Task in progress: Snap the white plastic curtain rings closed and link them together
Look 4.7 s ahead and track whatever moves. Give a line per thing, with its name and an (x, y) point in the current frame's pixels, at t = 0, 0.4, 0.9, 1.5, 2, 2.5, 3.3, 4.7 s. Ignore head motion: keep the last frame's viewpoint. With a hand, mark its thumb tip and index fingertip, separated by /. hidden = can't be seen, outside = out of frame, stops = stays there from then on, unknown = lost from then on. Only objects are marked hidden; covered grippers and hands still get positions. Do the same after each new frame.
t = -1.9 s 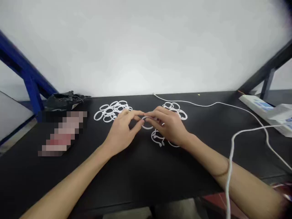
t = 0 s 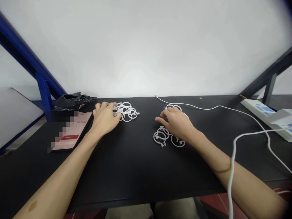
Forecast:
white plastic curtain ring: (163, 133) (163, 133) (165, 133) (158, 131) (149, 125) (148, 120) (150, 126) (115, 117)
white plastic curtain ring: (160, 138) (160, 138) (160, 138) (153, 139) stops
left hand: (119, 112)/(117, 105) (119, 113)/(119, 105) (129, 116)/(137, 110) (151, 132)/(151, 132) (144, 119)/(146, 120) (150, 127)/(148, 117) (152, 130)/(150, 122) (122, 121)/(122, 111)
right hand: (156, 118)/(162, 119) (157, 121)/(161, 124) (162, 128)/(158, 129) (154, 122)/(153, 124) (147, 132)/(147, 121) (149, 127)/(149, 116) (151, 119)/(151, 120) (152, 134)/(152, 135)

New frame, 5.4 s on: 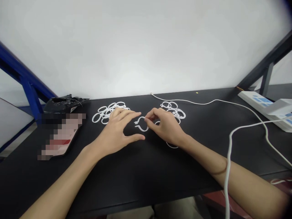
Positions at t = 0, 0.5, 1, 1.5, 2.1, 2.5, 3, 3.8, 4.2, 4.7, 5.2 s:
white plastic curtain ring: (142, 124) (141, 122) (141, 125) (142, 126) (100, 115) (101, 114) (100, 118) hidden hidden hidden hidden
white plastic curtain ring: hidden hidden hidden hidden (157, 126) (157, 126) (157, 126) (141, 129) (139, 132) (127, 122) (108, 121)
left hand: (144, 136)/(142, 115) (144, 128)/(141, 116) (145, 131)/(142, 120) (147, 130)/(143, 121) (106, 117)/(102, 111) (105, 117)/(104, 110) (103, 120)/(106, 112) (143, 136)/(142, 123) (142, 136)/(140, 127) (129, 126)/(129, 116) (114, 121)/(109, 112)
right hand: (147, 120)/(147, 121) (144, 120)/(142, 112) (143, 123)/(145, 125) (143, 121)/(146, 125) (149, 117)/(148, 114) (148, 118)/(149, 118) (152, 120)/(150, 118) (139, 127)/(138, 126) (137, 130)/(141, 130) (140, 124)/(140, 119) (163, 110)/(168, 106)

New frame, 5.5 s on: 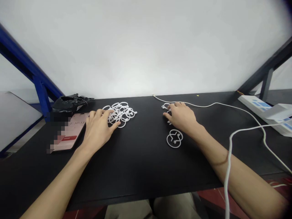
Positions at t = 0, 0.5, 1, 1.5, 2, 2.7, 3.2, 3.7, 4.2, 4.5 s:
white plastic curtain ring: (167, 106) (167, 107) (165, 108) (143, 122) (137, 123) (135, 124) (141, 129) (123, 116) hidden hidden
left hand: (118, 120)/(114, 111) (120, 121)/(115, 112) (120, 120)/(115, 113) (145, 132)/(144, 117) (143, 128)/(141, 118) (140, 127)/(142, 115) (144, 132)/(143, 123) (127, 114)/(126, 105) (120, 114)/(122, 105) (135, 122)/(136, 115)
right hand: (165, 112)/(169, 109) (165, 110)/(168, 106) (166, 107)/(162, 106) (143, 122)/(138, 116) (147, 121)/(140, 118) (154, 117)/(153, 115) (144, 123)/(145, 126) (148, 123)/(150, 117) (155, 121)/(151, 120) (152, 120)/(152, 120)

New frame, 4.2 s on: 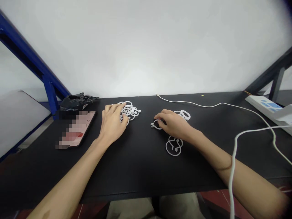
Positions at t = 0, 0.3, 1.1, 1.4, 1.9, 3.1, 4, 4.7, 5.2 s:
white plastic curtain ring: (157, 124) (153, 123) (148, 127) (143, 124) (144, 124) (138, 108) hidden hidden hidden
white plastic curtain ring: hidden hidden hidden hidden hidden hidden (177, 128) (163, 128) (160, 127)
left hand: (124, 114)/(126, 104) (139, 121)/(140, 114) (146, 132)/(149, 119) (143, 126)/(147, 120) (148, 129)/(148, 117) (142, 111)/(139, 104) (135, 112)/(141, 109) (156, 133)/(166, 131) (160, 127)/(160, 121)
right hand: (159, 121)/(155, 119) (157, 120)/(156, 120) (150, 124)/(148, 124) (151, 125)/(145, 115) (148, 121)/(150, 123) (163, 108)/(165, 105) (176, 114)/(173, 113) (163, 110)/(163, 113) (164, 104)/(162, 111)

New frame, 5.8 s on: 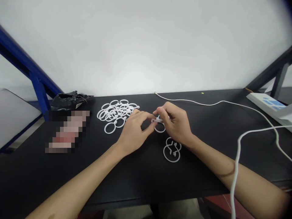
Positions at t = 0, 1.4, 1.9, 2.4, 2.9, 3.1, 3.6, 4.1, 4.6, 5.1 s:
white plastic curtain ring: (157, 120) (152, 120) (152, 120) (117, 107) hidden hidden hidden hidden hidden hidden
white plastic curtain ring: hidden hidden hidden hidden (163, 118) (163, 118) (162, 119) (152, 119) (148, 119) (151, 120)
left hand: (155, 122)/(156, 122) (156, 123)/(153, 114) (157, 124)/(152, 114) (122, 104)/(117, 100) (120, 107)/(120, 103) (120, 107)/(121, 102) (135, 113)/(140, 111) (155, 126)/(154, 115) (145, 115)/(150, 116) (156, 126)/(152, 114)
right hand: (159, 109)/(155, 116) (153, 114)/(152, 112) (154, 112)/(153, 114) (154, 121)/(157, 118) (162, 108)/(164, 113) (163, 110)/(163, 113) (159, 118)/(156, 117) (153, 115)/(156, 116) (151, 118)/(148, 112) (153, 116)/(154, 119)

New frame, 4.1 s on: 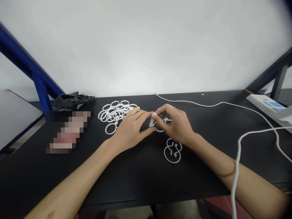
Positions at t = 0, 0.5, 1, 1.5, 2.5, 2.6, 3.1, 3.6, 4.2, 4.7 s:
white plastic curtain ring: (153, 120) (149, 120) (152, 121) (132, 107) hidden hidden hidden hidden hidden hidden
white plastic curtain ring: (160, 127) (160, 127) (160, 127) (160, 127) (158, 127) (157, 127) (151, 120) (149, 123) (151, 124) (152, 124)
left hand: (155, 127)/(154, 115) (146, 115)/(150, 116) (157, 127)/(153, 115) (134, 109)/(131, 102) (112, 103)/(114, 101) (116, 103)/(119, 100) (150, 122)/(146, 126) (147, 120)/(148, 113) (157, 129)/(154, 121) (157, 129)/(153, 121)
right hand: (154, 116)/(156, 116) (152, 119)/(149, 113) (154, 117)/(155, 120) (154, 114)/(154, 107) (158, 124)/(153, 122) (158, 123)/(154, 124) (154, 118)/(159, 121) (152, 119)/(151, 120) (153, 117)/(152, 120) (153, 117)/(153, 121)

